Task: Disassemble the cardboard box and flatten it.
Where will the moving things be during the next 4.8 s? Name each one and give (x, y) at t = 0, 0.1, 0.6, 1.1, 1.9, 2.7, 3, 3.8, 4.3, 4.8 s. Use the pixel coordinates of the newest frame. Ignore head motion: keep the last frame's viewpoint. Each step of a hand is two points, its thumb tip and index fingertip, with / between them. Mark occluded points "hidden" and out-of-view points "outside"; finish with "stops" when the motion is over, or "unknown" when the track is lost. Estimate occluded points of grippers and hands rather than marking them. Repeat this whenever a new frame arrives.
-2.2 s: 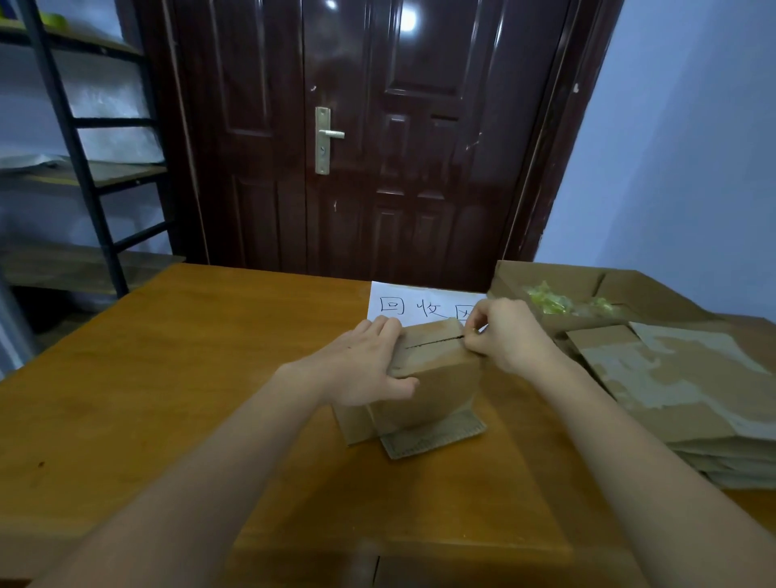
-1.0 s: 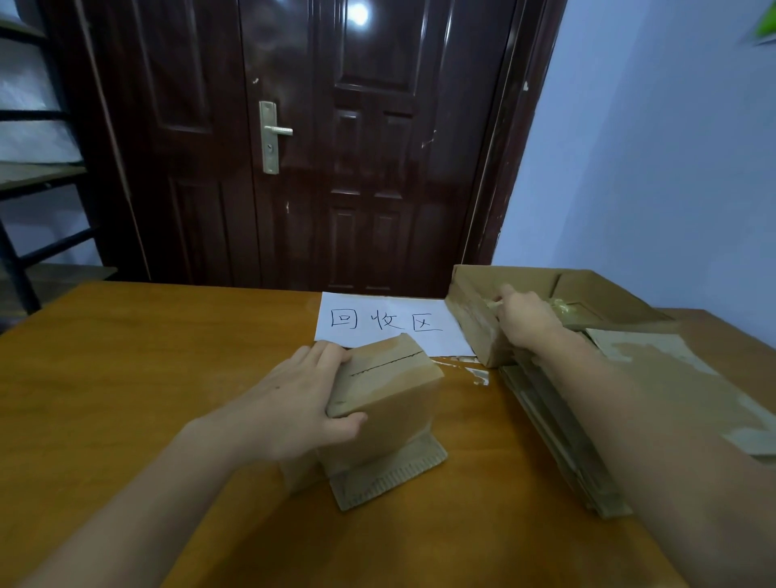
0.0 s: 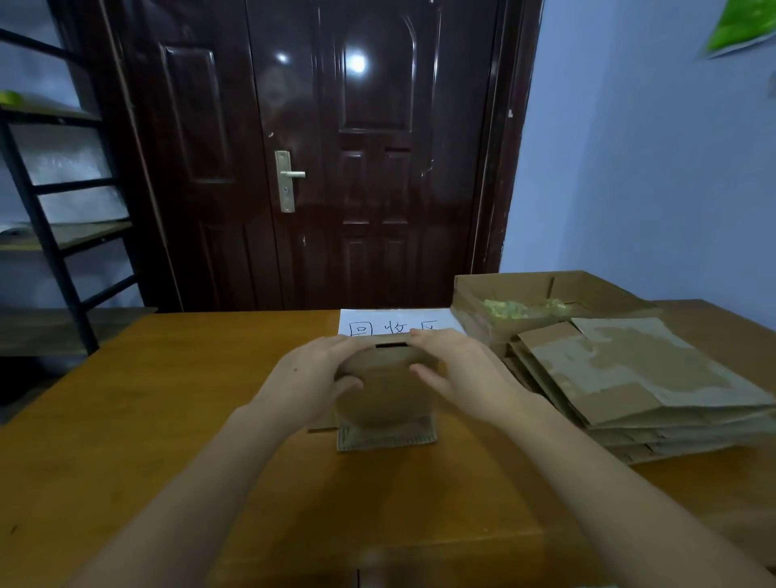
left hand: (364, 378)/(374, 339) (373, 377)/(374, 350) (370, 398)/(370, 356) (388, 391)/(389, 356) (402, 395)/(371, 326) (381, 375)/(377, 342) (344, 379)/(336, 333) (385, 373)/(356, 327) (385, 373)/(354, 327) (375, 360)/(349, 321)
right hand: (413, 362)/(406, 331) (413, 363)/(405, 344) (402, 387)/(396, 357) (403, 389)/(397, 362) (399, 389)/(397, 353) (384, 407)/(388, 329) (384, 408)/(387, 331) (384, 399)/(392, 367) (416, 374)/(428, 337) (418, 353)/(439, 320)

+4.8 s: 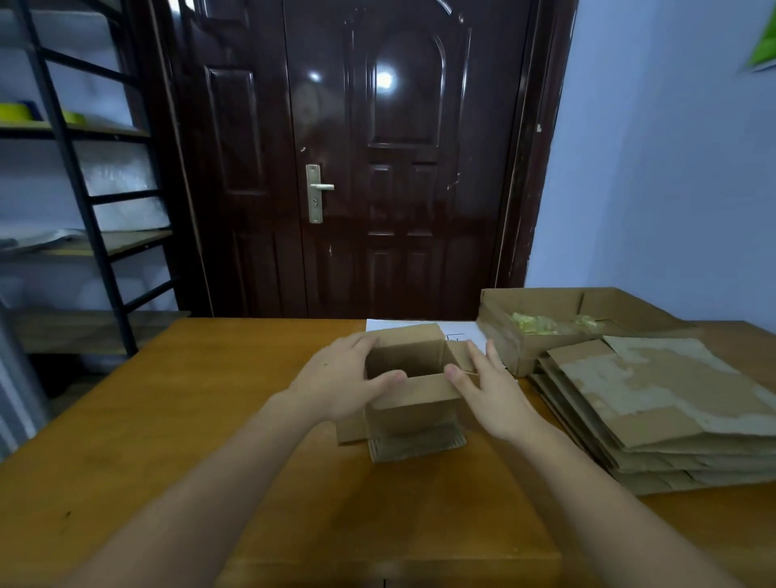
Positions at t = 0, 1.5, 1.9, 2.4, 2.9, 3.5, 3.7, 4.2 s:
small brown cardboard box: (412, 394) (471, 443) (461, 411) (442, 413) (423, 452) (410, 453) (402, 447) (396, 424)
left hand: (405, 371)/(378, 331) (488, 369)/(497, 383) (428, 366)/(418, 344) (412, 368)/(395, 338) (416, 420)/(380, 388) (408, 440)/(353, 382) (397, 426)/(354, 376) (381, 451)/(339, 396)
right hand: (446, 366)/(468, 333) (495, 355)/(476, 332) (495, 348)/(478, 319) (484, 358)/(470, 334) (436, 451)/(444, 378) (435, 448)/(433, 403) (423, 443)/(436, 405) (429, 435)/(454, 418)

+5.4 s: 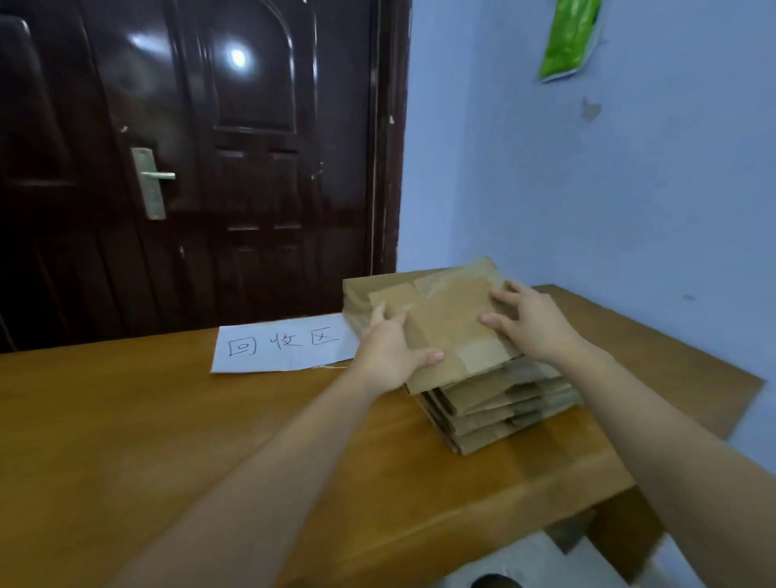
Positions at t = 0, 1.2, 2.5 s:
small brown cardboard box: (449, 325) (466, 366) (274, 425)
stack of flattened cardboard boxes: (497, 400) (497, 400) (247, 510)
left hand: (437, 359)/(396, 311) (465, 387)/(430, 356) (252, 442)/(227, 396)
right hand: (474, 319)/(489, 296) (498, 363)/(511, 348) (288, 425)/(310, 361)

